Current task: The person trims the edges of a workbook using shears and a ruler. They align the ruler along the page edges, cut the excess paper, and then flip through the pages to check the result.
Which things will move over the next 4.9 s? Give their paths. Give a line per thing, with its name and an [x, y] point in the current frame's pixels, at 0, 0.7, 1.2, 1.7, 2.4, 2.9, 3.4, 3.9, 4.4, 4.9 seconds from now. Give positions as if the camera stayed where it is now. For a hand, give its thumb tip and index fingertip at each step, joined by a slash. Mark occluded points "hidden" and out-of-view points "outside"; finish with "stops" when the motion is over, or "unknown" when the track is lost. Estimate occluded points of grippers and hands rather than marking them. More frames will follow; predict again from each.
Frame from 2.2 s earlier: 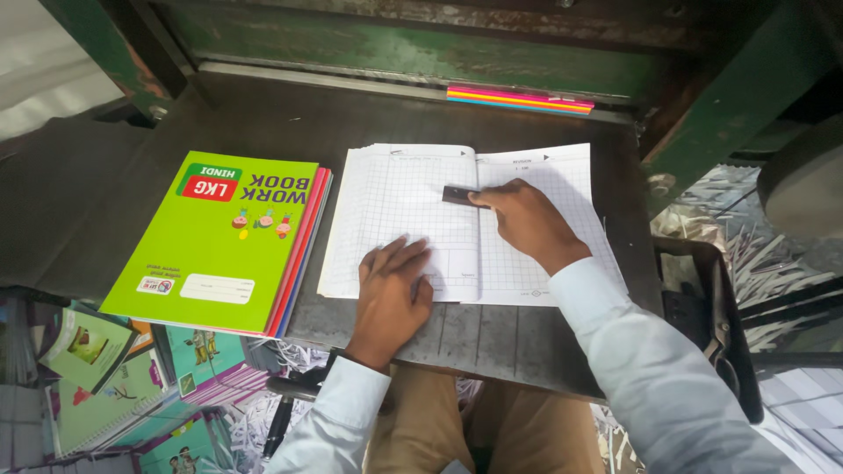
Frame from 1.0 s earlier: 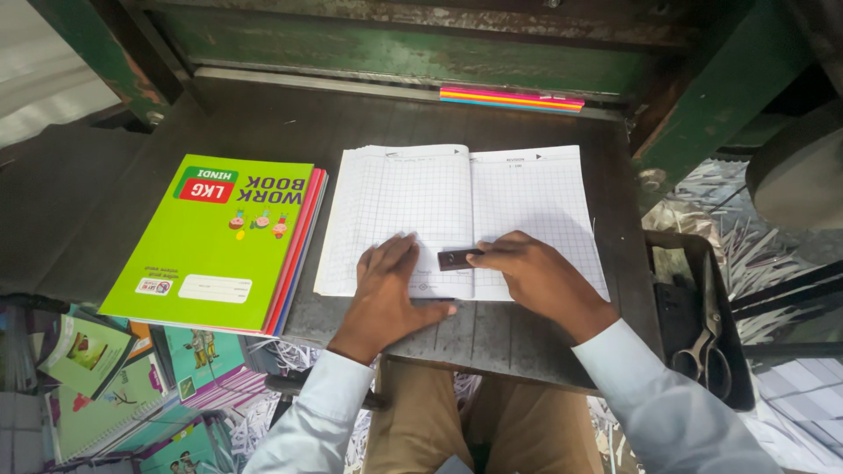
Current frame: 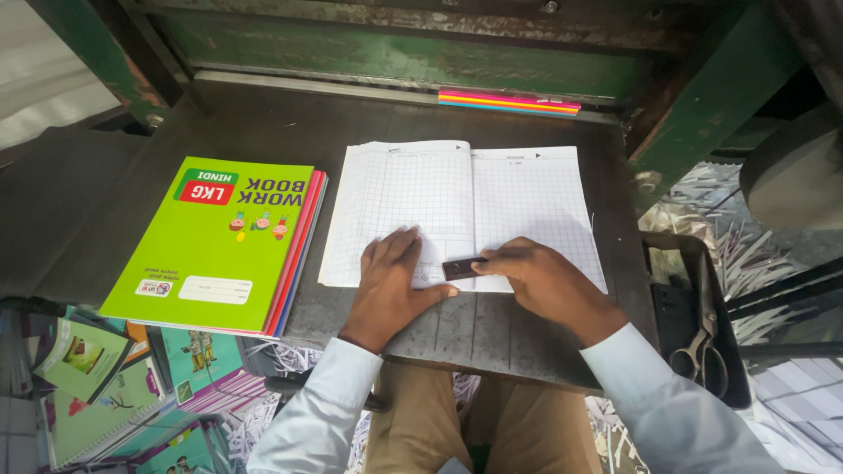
open grid-paper workbook: [470, 217] [468, 217] [451, 221] [439, 213] [439, 210] [435, 201] [434, 195] [428, 189] [429, 182] [429, 176]
short dark brown ruler: [474, 266] [483, 287] [504, 229] [590, 182] [564, 183] stops
left hand: [453, 294]/[415, 239] [447, 295]/[414, 238] [476, 304]/[451, 250] [478, 302]/[457, 255] [458, 270]/[450, 263] [445, 253]/[430, 250] [432, 225]/[412, 235] [400, 220]/[329, 146] [354, 193]/[271, 132] [316, 187]/[318, 146]
right hand: [510, 276]/[475, 265] [520, 292]/[486, 281] [547, 242]/[539, 214] [597, 211]/[604, 189] [589, 216]/[598, 199] [556, 211]/[564, 200] [553, 208]/[557, 196] [544, 201]/[548, 189] [549, 192]/[553, 182] [546, 185]/[552, 170]

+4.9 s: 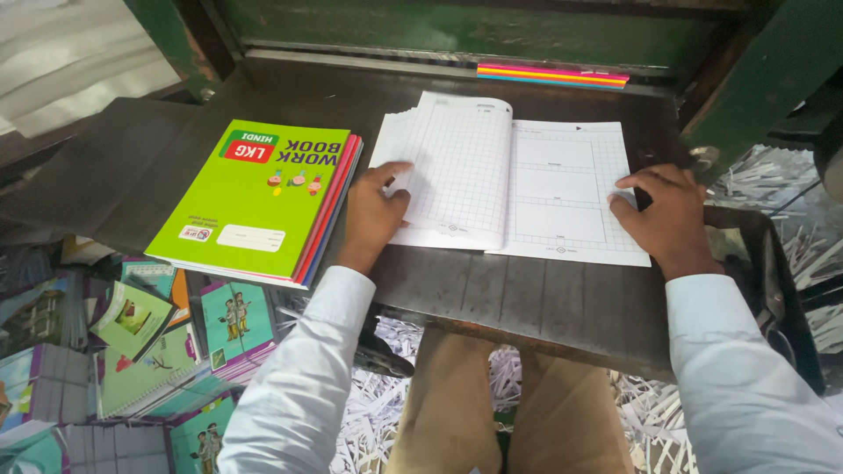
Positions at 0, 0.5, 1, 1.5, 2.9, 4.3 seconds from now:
open grid-paper workbook: [503, 186] [506, 188] [501, 193] [500, 197] [502, 207] [508, 209]
short dark brown ruler: [644, 187] [644, 187] [644, 187] [644, 187] [656, 180] [490, 198]
left hand: [404, 190]/[408, 156] [415, 196]/[423, 191] [402, 206]/[413, 193] [398, 217]/[407, 210] [399, 224]/[406, 219] [403, 230]/[416, 217]
right hand: [610, 198]/[617, 186] [611, 204]/[618, 190] [613, 211]/[617, 198] [614, 219]/[620, 208] [686, 213]/[680, 189] [546, 230]/[516, 217]

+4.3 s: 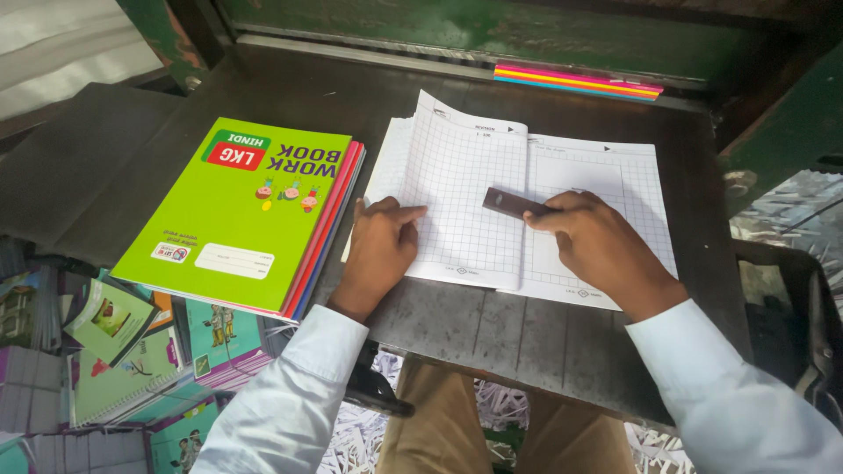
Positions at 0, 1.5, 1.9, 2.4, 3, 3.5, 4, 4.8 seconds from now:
short dark brown ruler: [519, 207] [525, 154] [527, 144] [531, 136] [527, 151] [519, 173] [513, 195] [504, 245]
right hand: [558, 234]/[528, 220] [546, 176]/[531, 172] [552, 172]/[532, 156] [544, 148]/[535, 145] [561, 173]/[538, 146] [548, 190]/[532, 173] [546, 212]/[527, 196] [539, 257]/[520, 240]

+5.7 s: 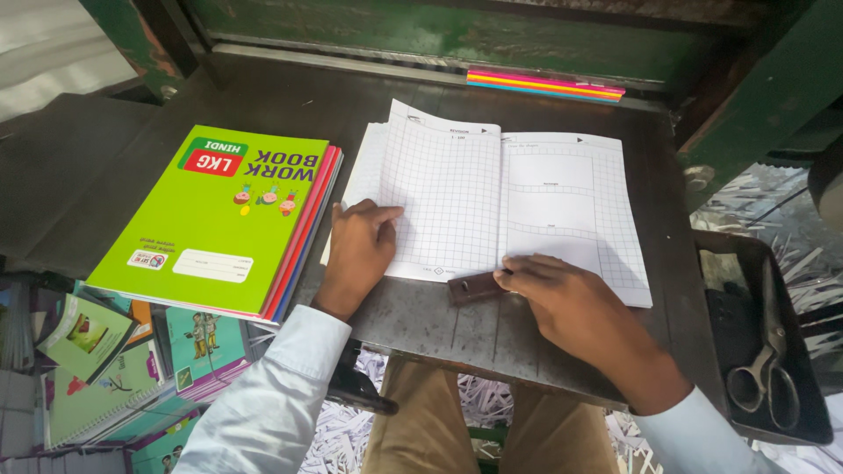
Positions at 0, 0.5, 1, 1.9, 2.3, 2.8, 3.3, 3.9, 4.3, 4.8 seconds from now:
short dark brown ruler: [483, 286] [517, 233] [664, 187] [665, 194] stops
left hand: [387, 223]/[401, 214] [387, 224]/[399, 216] [388, 225]/[400, 214] [392, 229]/[402, 219] [390, 232]/[402, 220] [389, 231]/[400, 220] [389, 229]/[397, 217] [532, 289]/[528, 245] [559, 300]/[555, 259] [558, 275]/[554, 273]
right hand: [534, 296]/[501, 273] [549, 263]/[534, 235] [655, 205]/[675, 184] [621, 217]/[648, 217] [635, 215]/[645, 215] [630, 223]/[641, 221] [642, 210]/[643, 209] [636, 203]/[634, 193] [637, 204]/[636, 195] [660, 200]/[664, 188]

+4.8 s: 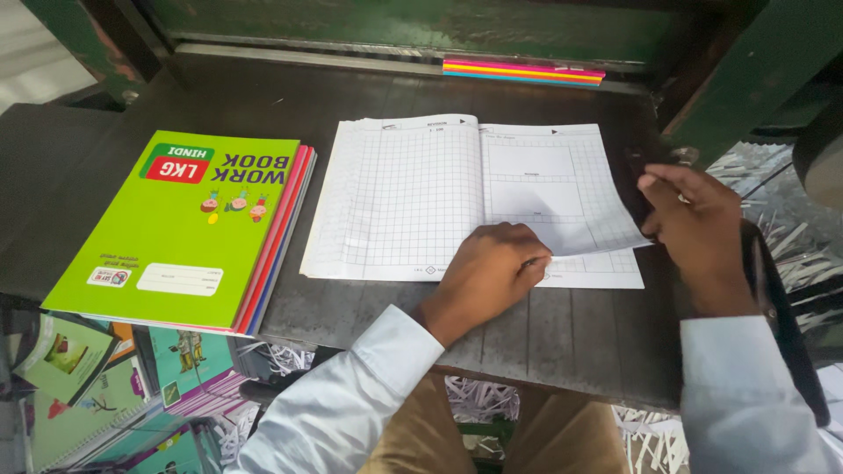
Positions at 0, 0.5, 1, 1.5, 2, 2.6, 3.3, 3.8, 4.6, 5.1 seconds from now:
large metal shears: hidden [759, 335] [759, 335] [757, 323] [757, 316] [773, 337] [728, 338] [771, 339] [700, 303] [679, 294]
right hand: [642, 184]/[645, 172] [738, 266]/[749, 250] [784, 356]/[779, 347] [746, 364]/[751, 382] [753, 363]/[758, 364] [769, 369]/[773, 366] [812, 392]/[776, 411] [839, 369]/[765, 394] [820, 323]/[714, 346] [786, 319]/[698, 337]

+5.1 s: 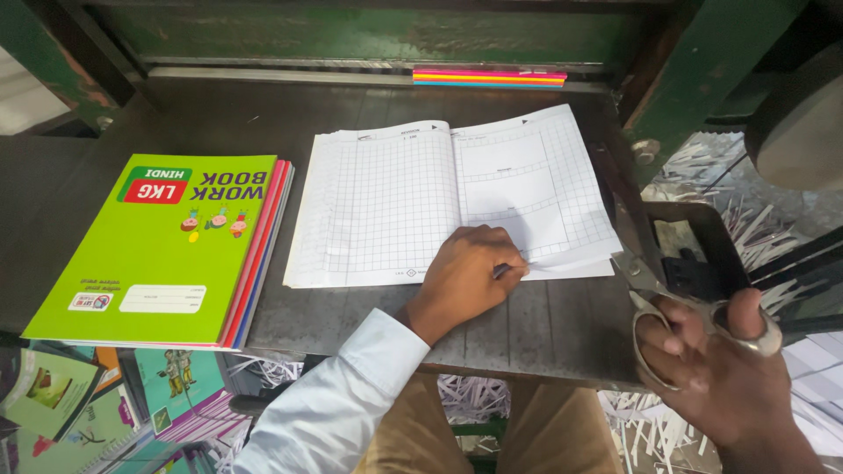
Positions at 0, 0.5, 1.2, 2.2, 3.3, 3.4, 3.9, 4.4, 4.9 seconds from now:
large metal shears: [649, 284] [637, 285] [636, 277] [630, 278] [626, 267] [626, 265] [627, 253] [616, 220] [610, 183]
left hand: [519, 271]/[516, 274] [529, 278]/[524, 259] [584, 257]/[583, 249] [577, 267]/[578, 261] [576, 271]/[581, 264] [576, 271]/[581, 264] [578, 272]/[579, 268] [585, 274]/[579, 273] [590, 287]/[585, 277]
right hand: [754, 300]/[675, 324] [706, 320]/[650, 325] [720, 306]/[654, 316] [706, 292]/[642, 313] [712, 274]/[647, 303] [711, 275]/[646, 304] [711, 261]/[648, 294] [699, 205]/[645, 249] [682, 153]/[634, 202]

